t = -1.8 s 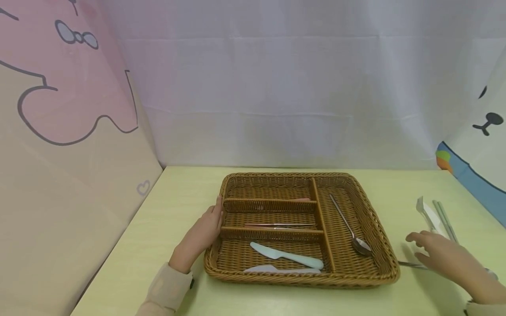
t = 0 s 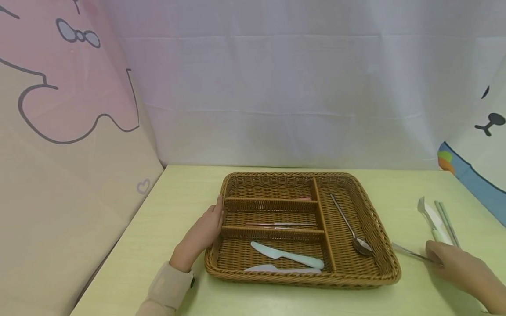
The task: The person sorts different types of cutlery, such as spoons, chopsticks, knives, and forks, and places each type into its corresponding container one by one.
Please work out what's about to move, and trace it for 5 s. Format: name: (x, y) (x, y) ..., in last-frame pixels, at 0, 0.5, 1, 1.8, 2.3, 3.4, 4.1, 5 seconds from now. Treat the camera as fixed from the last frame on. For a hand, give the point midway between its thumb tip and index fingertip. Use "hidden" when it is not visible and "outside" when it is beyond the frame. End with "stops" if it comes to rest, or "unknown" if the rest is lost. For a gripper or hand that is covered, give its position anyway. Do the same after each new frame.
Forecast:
long metal spoon: (427, 259) (426, 254) (422, 243) (386, 217) (363, 213) (338, 215) (339, 221) (348, 229)
right hand: (434, 263) (430, 258) (419, 245) (387, 218) (366, 217) (339, 222) (341, 228) (346, 223)

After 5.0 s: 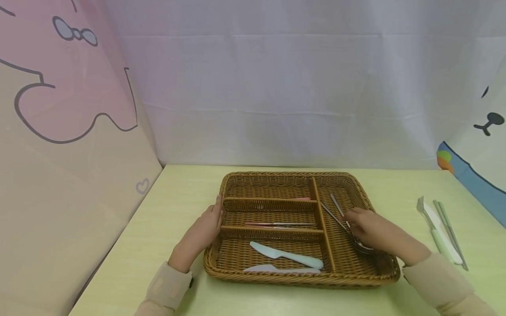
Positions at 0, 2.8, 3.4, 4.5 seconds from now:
green-handled fork: (435, 230) hidden (418, 210) (348, 188)

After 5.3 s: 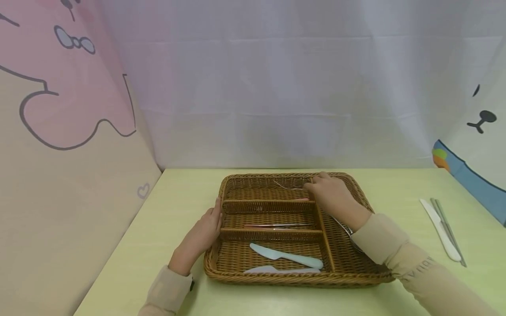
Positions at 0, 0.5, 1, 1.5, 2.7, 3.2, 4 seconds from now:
green-handled fork: (302, 189) (286, 192) (278, 196) (276, 199) hidden hidden hidden
right hand: (310, 194) (293, 193) (282, 195) (282, 198) (298, 188) (324, 183) (376, 190)

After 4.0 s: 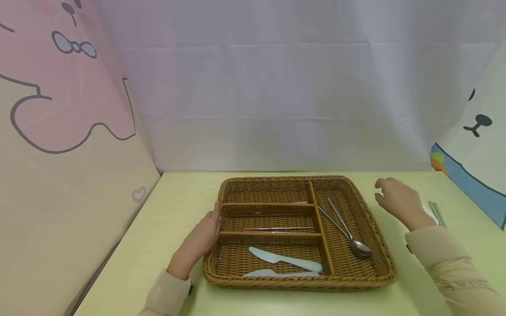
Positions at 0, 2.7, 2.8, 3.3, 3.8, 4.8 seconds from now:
white plastic knife: (430, 213) (423, 214) (420, 211) (401, 205) (371, 202) (300, 227)
right hand: (375, 192) (427, 222) (425, 221) (405, 213) (377, 209) (307, 232)

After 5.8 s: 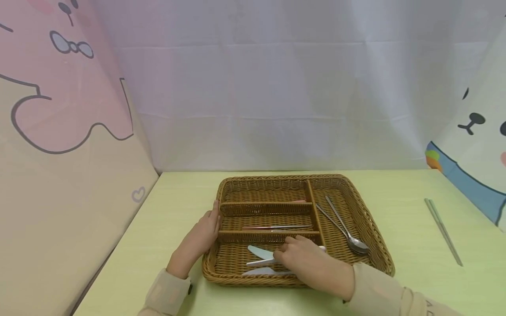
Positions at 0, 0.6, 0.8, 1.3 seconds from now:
right hand: (282, 265) (283, 268) (286, 266) (296, 249)

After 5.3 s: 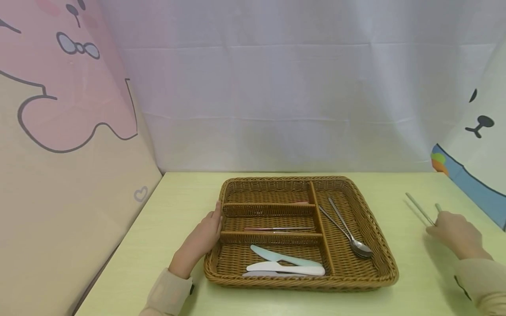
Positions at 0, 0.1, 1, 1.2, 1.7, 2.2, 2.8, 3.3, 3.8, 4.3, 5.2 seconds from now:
green-tipped metal chopstick: hidden hidden (379, 202) (366, 201) (334, 204) (309, 213) (295, 223) (287, 226) (282, 230) stops

